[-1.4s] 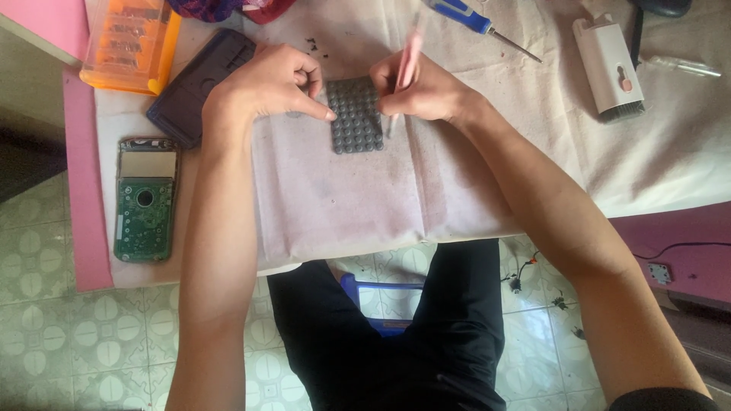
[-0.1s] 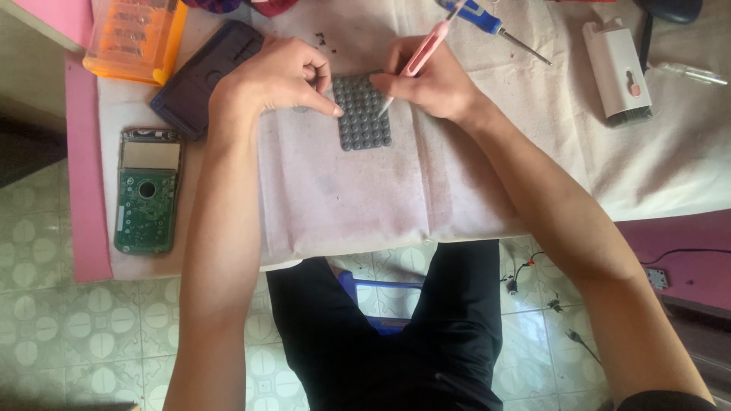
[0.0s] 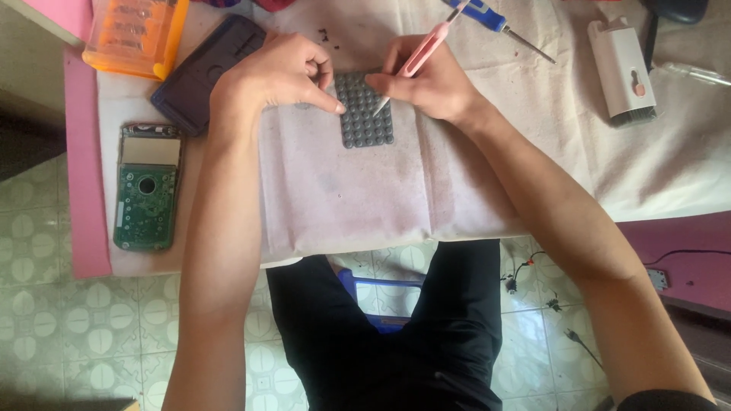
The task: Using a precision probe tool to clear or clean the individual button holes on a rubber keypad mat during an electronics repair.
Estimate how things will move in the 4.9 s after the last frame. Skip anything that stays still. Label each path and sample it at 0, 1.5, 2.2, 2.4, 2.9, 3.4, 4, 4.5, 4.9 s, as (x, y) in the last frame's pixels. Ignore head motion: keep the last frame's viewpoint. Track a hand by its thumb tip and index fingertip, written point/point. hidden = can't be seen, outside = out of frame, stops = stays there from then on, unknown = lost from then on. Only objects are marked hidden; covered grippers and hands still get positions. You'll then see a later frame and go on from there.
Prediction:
pink pen-shaped cleaning probe: (421, 55) (403, 68) (406, 67) (408, 66) (396, 67) (395, 68) (389, 76) stops
right hand: (365, 81)/(388, 87) (354, 96)/(375, 99) (355, 90)/(377, 99) (362, 91)/(381, 96) (362, 93)/(358, 89) (358, 94)/(372, 99) (358, 105)/(369, 108) stops

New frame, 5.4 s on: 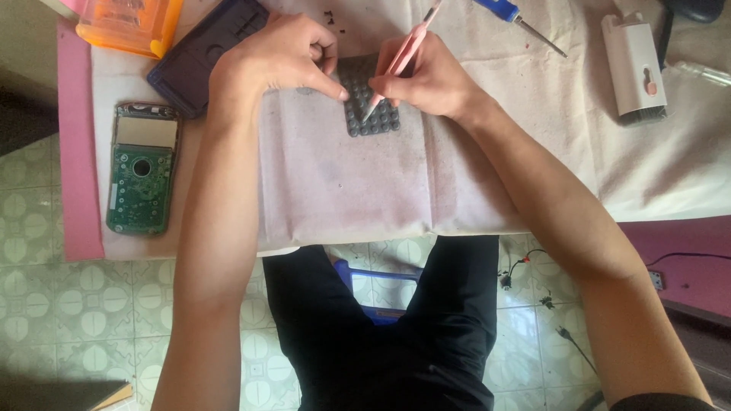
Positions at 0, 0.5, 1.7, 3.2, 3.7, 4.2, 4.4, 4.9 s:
right hand: (369, 84)/(381, 93) (370, 84)/(383, 91) (378, 80)/(387, 92) (368, 88)/(381, 94) (362, 86)/(376, 89) (358, 91)/(369, 100) (356, 92)/(370, 102) (368, 76)/(383, 91)

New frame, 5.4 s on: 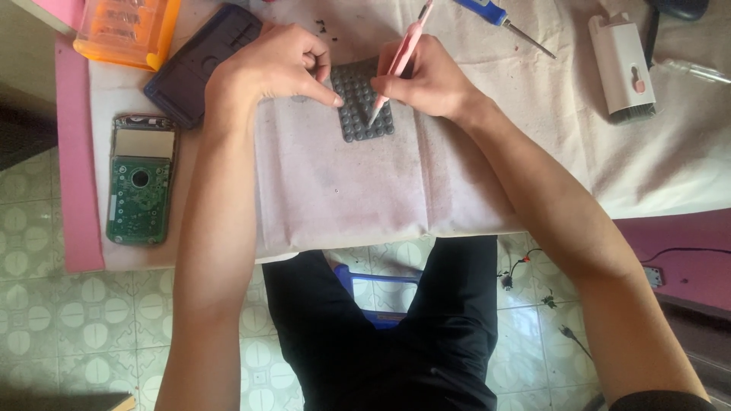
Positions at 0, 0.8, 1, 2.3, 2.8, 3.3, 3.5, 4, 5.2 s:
right hand: (372, 84)/(383, 92) (383, 83)/(387, 93) (378, 75)/(386, 87) (382, 88)/(389, 97) (388, 78)/(392, 89) (386, 80)/(393, 92) (385, 82)/(393, 95) (388, 82)/(394, 95) (379, 86)/(392, 101)

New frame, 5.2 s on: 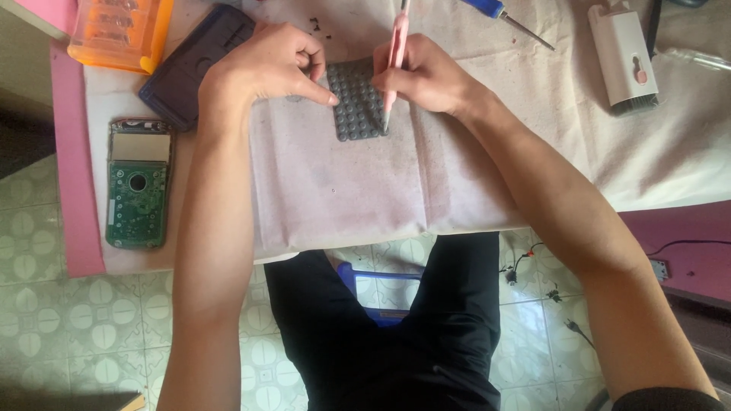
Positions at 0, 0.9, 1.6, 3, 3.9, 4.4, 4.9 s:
pink pen-shaped cleaning probe: (395, 58) (395, 59) (398, 57) (399, 53) (388, 64) (391, 63) (386, 70)
right hand: (374, 83)/(387, 98) (375, 82)/(387, 97) (370, 81)/(382, 97) (367, 76)/(381, 91) (360, 96)/(372, 103) (363, 91)/(372, 98) (351, 99)/(364, 104)

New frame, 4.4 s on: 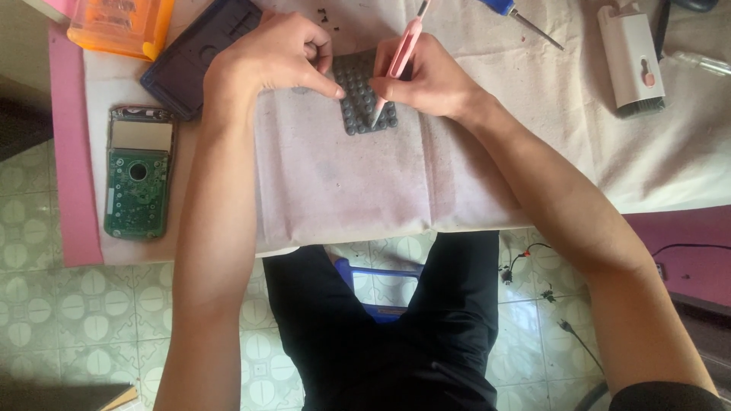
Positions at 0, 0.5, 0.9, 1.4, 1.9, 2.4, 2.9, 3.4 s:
pink pen-shaped cleaning probe: (401, 57) (396, 64) (397, 61) (397, 60) (391, 64) (394, 62) (428, 28) (386, 43)
left hand: (336, 97)/(315, 80) (338, 97)/(317, 80) (338, 98)/(317, 81) (338, 97)/(318, 79) (334, 96)/(320, 80) (338, 97)/(318, 80) (338, 96)/(310, 79) (338, 68)/(344, 43)
right hand: (371, 84)/(380, 92) (359, 92)/(372, 98) (360, 85)/(375, 96) (361, 85)/(374, 94) (351, 95)/(365, 98) (357, 93)/(368, 101) (398, 39)/(401, 46) (393, 51)/(377, 37)

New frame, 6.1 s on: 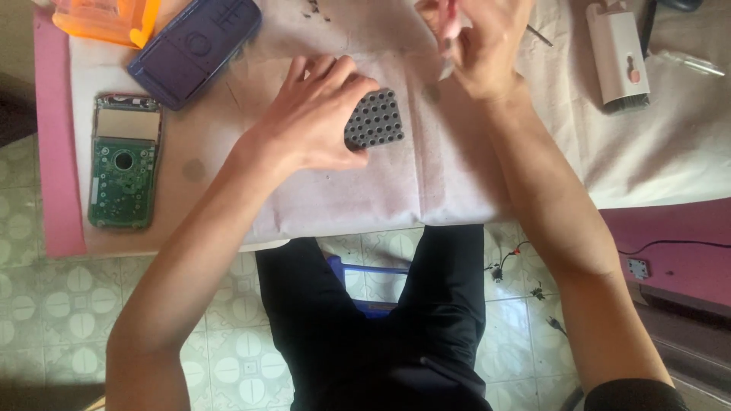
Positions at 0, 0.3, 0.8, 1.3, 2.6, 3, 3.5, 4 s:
pink pen-shaped cleaning probe: (450, 25) (438, 26) (417, 16) (414, 4) (386, 13) (389, 15) (392, 21) (395, 22)
left hand: (363, 161)/(373, 89) (349, 154)/(377, 104) (322, 114)/(313, 96) (337, 107)/(338, 114) (334, 83)/(342, 73) (335, 80)/(340, 75) stops
right hand: outside/(426, 18) (446, 4)/(440, 25) outside/(419, 25) outside/(416, 14) (353, 30)/(364, 30) (353, 37)/(362, 34) (354, 39)/(364, 38) (355, 38)/(366, 43)

